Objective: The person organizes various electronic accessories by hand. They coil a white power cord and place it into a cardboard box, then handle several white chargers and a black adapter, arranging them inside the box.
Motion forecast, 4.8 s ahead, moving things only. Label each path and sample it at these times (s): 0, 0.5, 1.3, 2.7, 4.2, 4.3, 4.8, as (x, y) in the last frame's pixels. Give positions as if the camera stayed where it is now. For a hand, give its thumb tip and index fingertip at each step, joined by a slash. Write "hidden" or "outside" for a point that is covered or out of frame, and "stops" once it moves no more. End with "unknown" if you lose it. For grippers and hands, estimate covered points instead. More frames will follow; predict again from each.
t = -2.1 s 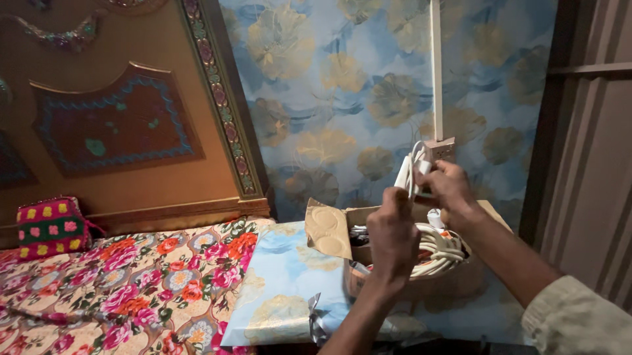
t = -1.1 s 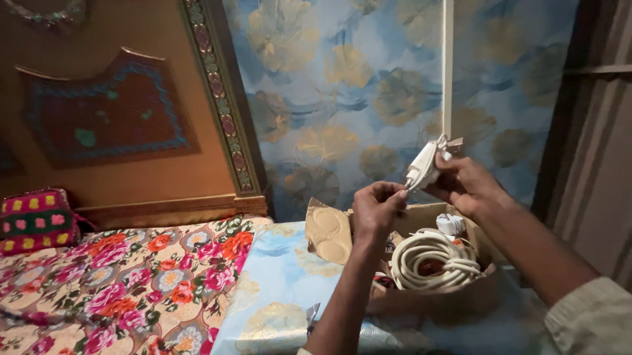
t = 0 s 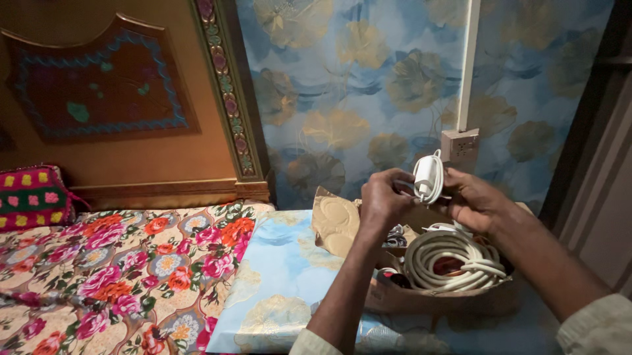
white charger with wrapped cable: (428, 177) (434, 170) (440, 182) (435, 187) (432, 187) stops
left hand: (414, 199)/(411, 180) (418, 186)/(420, 177) (426, 197)/(421, 185) (425, 200)/(419, 195) (422, 199)/(417, 196) (423, 198)/(419, 198) (420, 199)/(413, 200)
right hand: (438, 175)/(428, 170) (457, 146)/(432, 168) (447, 154)/(433, 166) (435, 162)/(426, 184) (431, 160)/(421, 178) (431, 162)/(421, 176) (428, 167)/(417, 182)

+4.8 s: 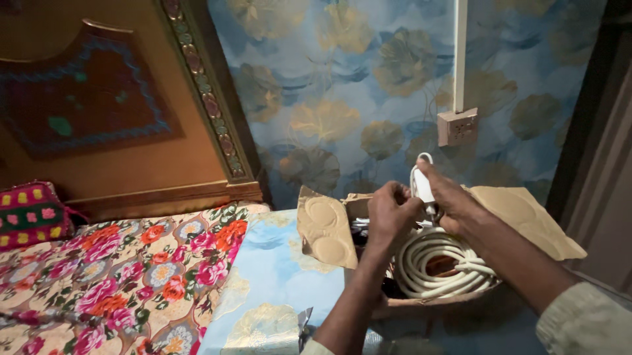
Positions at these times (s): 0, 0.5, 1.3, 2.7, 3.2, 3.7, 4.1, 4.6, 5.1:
white charger with wrapped cable: (423, 185) (437, 187) (439, 186) (431, 180) (424, 185) (405, 200) (402, 199) (409, 212) (420, 212)
left hand: (415, 199)/(408, 199) (419, 200)/(419, 186) (420, 206)/(416, 196) (410, 192)/(404, 191) (403, 193)/(397, 196) (394, 190)/(384, 184) (404, 194)/(392, 193) (398, 207)/(393, 212) (394, 214)/(395, 209)
right hand: (422, 162)/(412, 179) (441, 154)/(425, 175) (445, 158)/(428, 178) (422, 171)/(441, 170) (422, 200)/(425, 176) (413, 210)/(401, 189) (417, 211)/(395, 185) (419, 217)/(403, 200) (432, 202)/(426, 193)

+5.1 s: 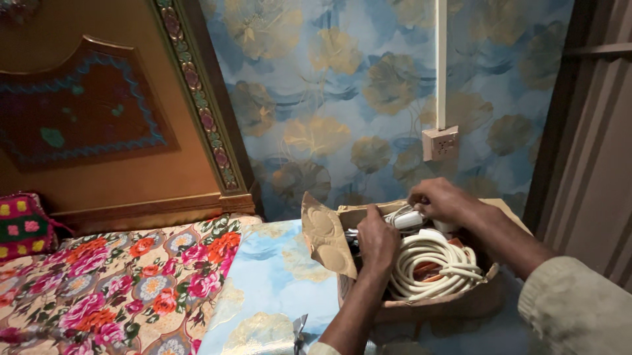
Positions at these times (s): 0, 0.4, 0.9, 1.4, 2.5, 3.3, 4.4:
left hand: (381, 221)/(382, 216) (384, 222)/(380, 214) (390, 228)/(392, 210) (389, 228)/(389, 212) (392, 221)/(387, 216) (397, 225)/(398, 224) (400, 222)/(400, 214)
right hand: (416, 210)/(410, 202) (423, 212)/(418, 203) (446, 238)/(433, 212) (446, 239)/(431, 212) (441, 222)/(446, 197) (453, 231)/(443, 205) (444, 230)/(438, 222)

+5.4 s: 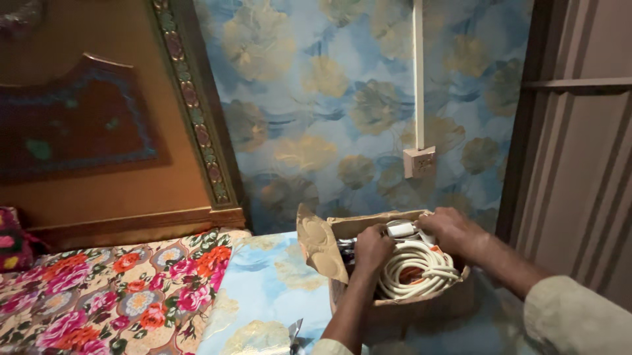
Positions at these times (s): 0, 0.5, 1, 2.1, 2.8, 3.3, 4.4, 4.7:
black and red cable bundle: hidden hidden hidden hidden (364, 289) (364, 289) (370, 275) (371, 274)
left hand: (387, 237)/(388, 227) (387, 236)/(387, 226) (388, 234)/(387, 229) (422, 242)/(417, 243) (410, 245)/(407, 240) (350, 244)/(349, 240) (356, 256)/(350, 257) (356, 277)/(351, 271)
right hand: (426, 239)/(417, 225) (425, 236)/(422, 229) (432, 241)/(424, 233) (431, 268)/(436, 253) (432, 272)/(435, 255) (431, 267)/(435, 253) (383, 286)/(373, 261) (376, 286)/(373, 269)

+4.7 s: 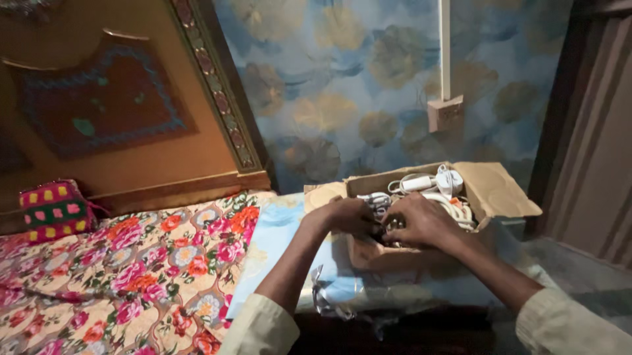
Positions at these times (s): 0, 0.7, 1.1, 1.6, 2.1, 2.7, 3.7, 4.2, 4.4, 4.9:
black and red cable bundle: (385, 229) (357, 195) (361, 196) (369, 190) (385, 177) (389, 168) (377, 167) (381, 163) (385, 164) (374, 163)
left hand: (372, 233)/(368, 228) (355, 195)/(358, 182) (361, 193)/(359, 182) (374, 185)/(367, 170) (365, 174)/(361, 167) (379, 175)/(370, 169) (372, 174)/(368, 168) (372, 178)/(368, 172) (374, 173)/(362, 164) (379, 172)/(368, 166)
right hand: (389, 239)/(386, 224) (377, 188)/(379, 179) (365, 220)/(375, 211) (365, 207)/(360, 198) (379, 168)/(385, 170) (390, 159)/(394, 156) (374, 173)/(375, 164) (395, 151)/(390, 159) (401, 149)/(395, 159) (388, 153)/(387, 167)

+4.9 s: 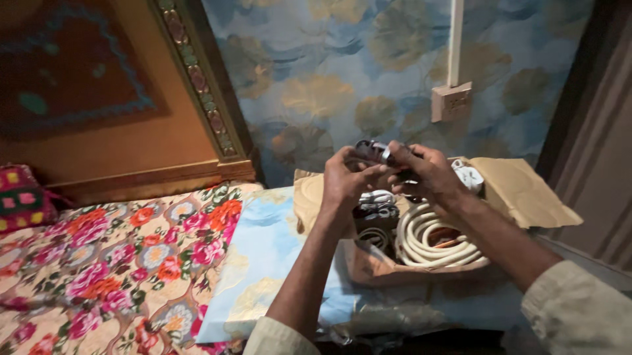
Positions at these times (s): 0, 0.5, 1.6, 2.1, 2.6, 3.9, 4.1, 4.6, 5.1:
black and red cable bundle: (380, 157) (393, 157) (385, 165) (381, 161) (373, 192) (375, 204) stops
left hand: (383, 167)/(370, 159) (374, 161)/(366, 151) (387, 171)/(384, 150) (377, 169)/(372, 152) (370, 190)/(364, 178) (362, 197)/(359, 196) (360, 198)/(361, 197) (370, 203)/(364, 196) (366, 200)/(366, 193)
right hand: (397, 145)/(394, 161) (406, 140)/(397, 159) (396, 151)/(386, 158) (388, 164)/(384, 153) (387, 191)/(385, 173) (388, 214)/(385, 202) (387, 212)/(385, 199) (382, 203)/(374, 189) (383, 200)/(378, 189)

